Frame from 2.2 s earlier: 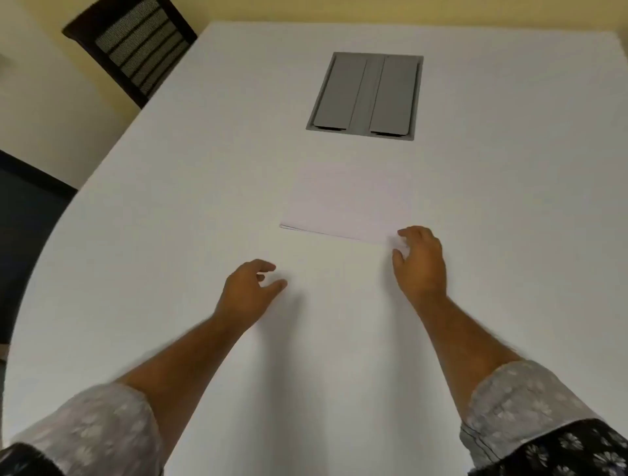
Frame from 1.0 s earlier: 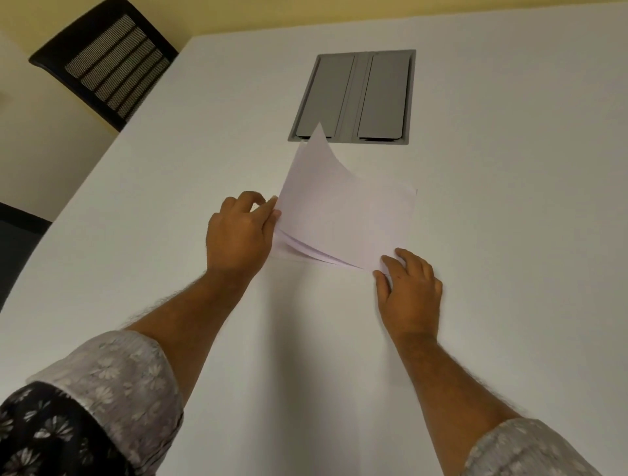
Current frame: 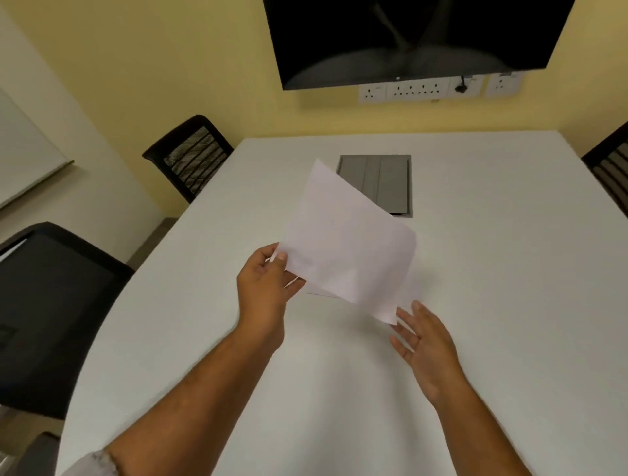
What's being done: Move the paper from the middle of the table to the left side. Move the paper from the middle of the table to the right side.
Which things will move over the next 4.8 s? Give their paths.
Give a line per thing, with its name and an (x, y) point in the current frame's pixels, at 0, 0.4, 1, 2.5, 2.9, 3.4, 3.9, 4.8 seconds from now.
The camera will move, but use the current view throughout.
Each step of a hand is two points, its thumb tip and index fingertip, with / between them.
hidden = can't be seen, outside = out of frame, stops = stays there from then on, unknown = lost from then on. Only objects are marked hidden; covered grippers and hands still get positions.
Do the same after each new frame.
pale pink paper sheet: (345, 242) (219, 306) (165, 365) (182, 341) stops
pale pink paper sheet: (404, 287) (404, 287) (404, 287) (404, 287) (404, 287) (404, 287) (404, 287) (382, 255)
left hand: (278, 257)/(283, 248) (110, 335)/(113, 324) (83, 382)/(76, 370) (193, 394)/(194, 370) (283, 342)/(282, 327) (312, 303)/(303, 295) (326, 284)/(315, 277) (343, 261)/(344, 263)
right hand: (414, 305)/(409, 303) (260, 371)/(277, 353) (171, 414)/(177, 395) (244, 403)/(253, 381) (354, 351)/(353, 338) (403, 315)/(409, 300) (405, 311)/(409, 302) (400, 307)/(417, 291)

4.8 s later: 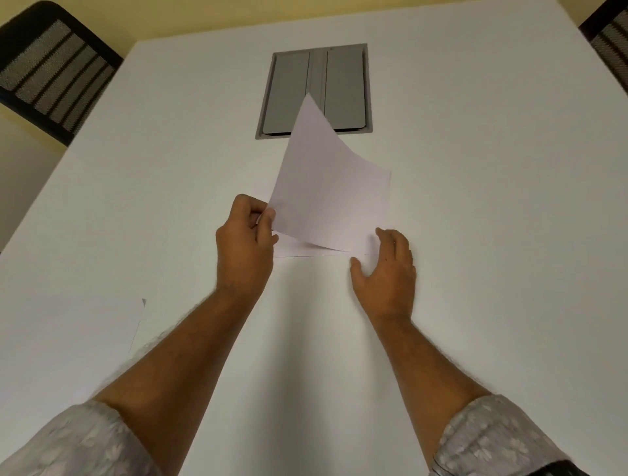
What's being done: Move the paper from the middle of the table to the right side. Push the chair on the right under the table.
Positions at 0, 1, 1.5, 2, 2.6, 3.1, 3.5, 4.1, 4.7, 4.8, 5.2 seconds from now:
pale pink paper sheet: (329, 191) (518, 462) outside (624, 324) (593, 317) stops
left hand: (266, 210)/(267, 215) outside outside (549, 386)/(529, 346) (565, 409)/(510, 349) (589, 421)/(515, 362) outside unknown
right hand: (358, 259)/(379, 234) outside outside outside outside outside outside unknown

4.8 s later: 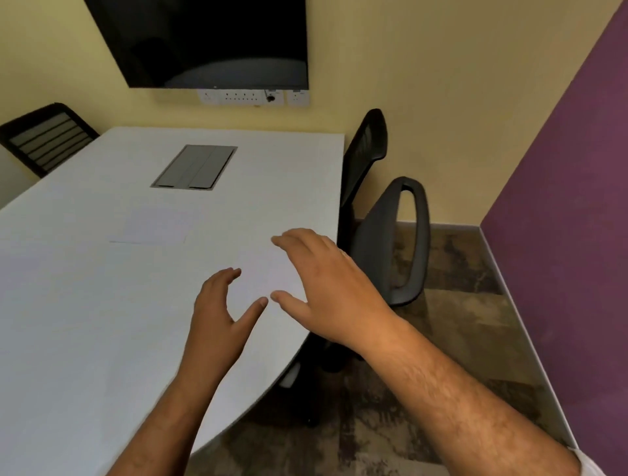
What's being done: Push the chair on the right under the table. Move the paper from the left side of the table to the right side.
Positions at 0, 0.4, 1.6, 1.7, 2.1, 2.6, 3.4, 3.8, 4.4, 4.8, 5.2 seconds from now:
left hand: (263, 299)/(240, 269) (344, 241)/(318, 219) (366, 158)/(344, 156) (364, 159)/(342, 159) (337, 150)/(316, 149) (313, 153)/(296, 157) (248, 194)/(238, 201) (207, 224)/(195, 233) (176, 234)/(171, 246) (178, 233)/(177, 239) (179, 227)/(179, 234)
right hand: (274, 287)/(278, 232) (368, 222)/(369, 180) (389, 129)/(379, 121) (383, 128)/(373, 120) (353, 127)/(341, 121) (318, 139)/(305, 136) (255, 170)/(253, 170) (223, 195)/(221, 195) (204, 210)/(198, 207) (199, 209)/(194, 207) (195, 206)/(198, 207)

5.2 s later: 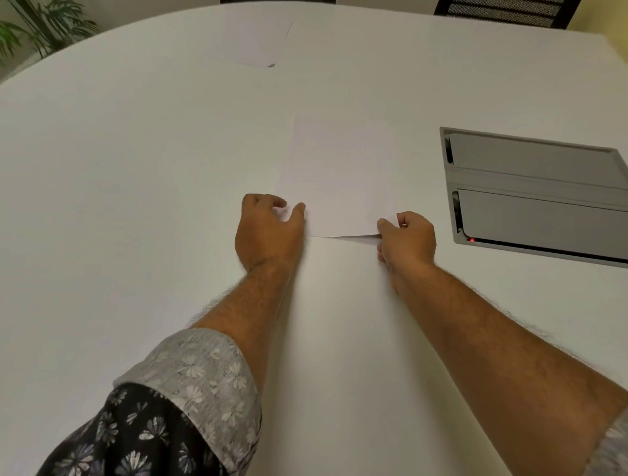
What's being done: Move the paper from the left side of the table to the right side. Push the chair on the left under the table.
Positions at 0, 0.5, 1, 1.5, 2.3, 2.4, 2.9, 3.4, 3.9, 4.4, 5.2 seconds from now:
pale pink paper sheet: (343, 180) (422, 220) (584, 428) outside outside stops
left hand: (301, 204)/(288, 210) (303, 244)/(305, 260) outside outside outside outside unknown
right hand: (385, 221)/(386, 228) (496, 321)/(491, 316) outside outside outside outside unknown

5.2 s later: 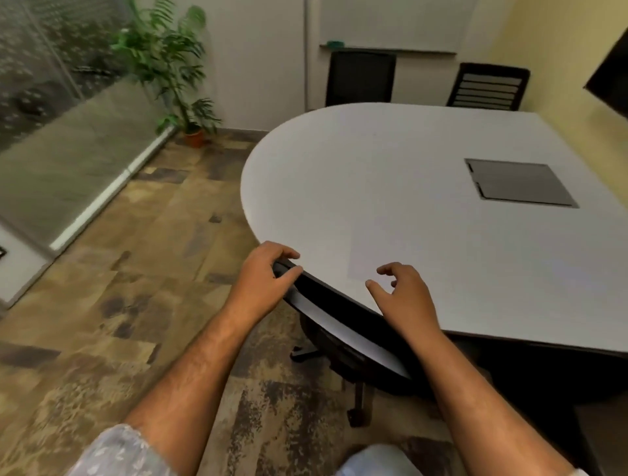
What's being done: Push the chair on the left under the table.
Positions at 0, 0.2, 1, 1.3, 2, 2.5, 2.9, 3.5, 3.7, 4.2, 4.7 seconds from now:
left hand: (299, 267)/(299, 258) (314, 255)/(315, 246) (261, 189)/(260, 182) (221, 159)/(221, 152) (225, 122)/(226, 113) (238, 95)/(239, 90) (232, 76)/(234, 68) (242, 55)/(247, 49) (256, 65)/(262, 61) (293, 57)/(301, 51) (325, 30)/(336, 24)
right hand: (369, 280)/(377, 269) (377, 273)/(385, 265) (332, 208)/(345, 202) (283, 179)/(298, 174) (262, 136)/(280, 132) (271, 101)/(288, 98) (254, 79)/(269, 77) (255, 59)/(271, 56) (272, 63)/(290, 64) (304, 55)/(323, 57) (325, 45)/(338, 51)

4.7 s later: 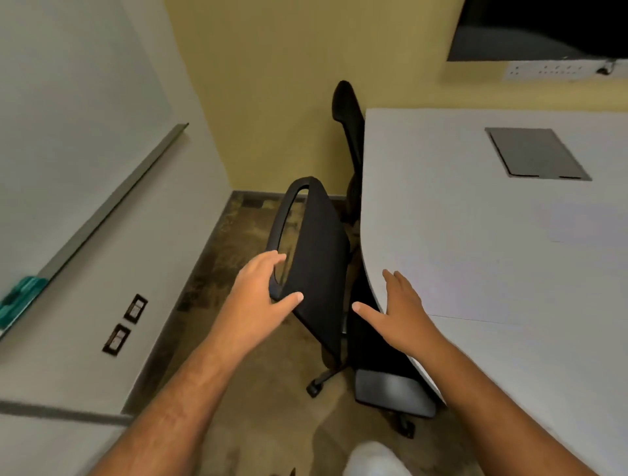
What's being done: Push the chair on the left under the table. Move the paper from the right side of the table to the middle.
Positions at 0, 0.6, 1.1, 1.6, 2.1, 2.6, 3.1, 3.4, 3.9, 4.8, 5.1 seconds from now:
pale pink paper sheet: (584, 224) (584, 224) (584, 224) (584, 224) (584, 224) (584, 224) (584, 224) (584, 224) (584, 224) (575, 224) (557, 224)
left hand: (299, 287)/(282, 247) (317, 203)/(321, 176) (329, 175)/(338, 160) (336, 143)/(348, 137) (374, 134)/(385, 130) (392, 132)/(408, 128) (413, 130)/(428, 128) (449, 141)/(463, 140) (495, 190)/(507, 190) (507, 207)/(533, 203) (500, 198)/(519, 198)
right hand: (352, 300)/(384, 266) (352, 220)/(390, 218) (346, 186)/(382, 194) (347, 159)/(377, 173) (383, 150)/(408, 162) (393, 152)/(414, 166) (425, 140)/(447, 151) (475, 159)/(496, 170) (532, 202)/(546, 215) (559, 210)/(576, 226) (552, 211)/(562, 221)

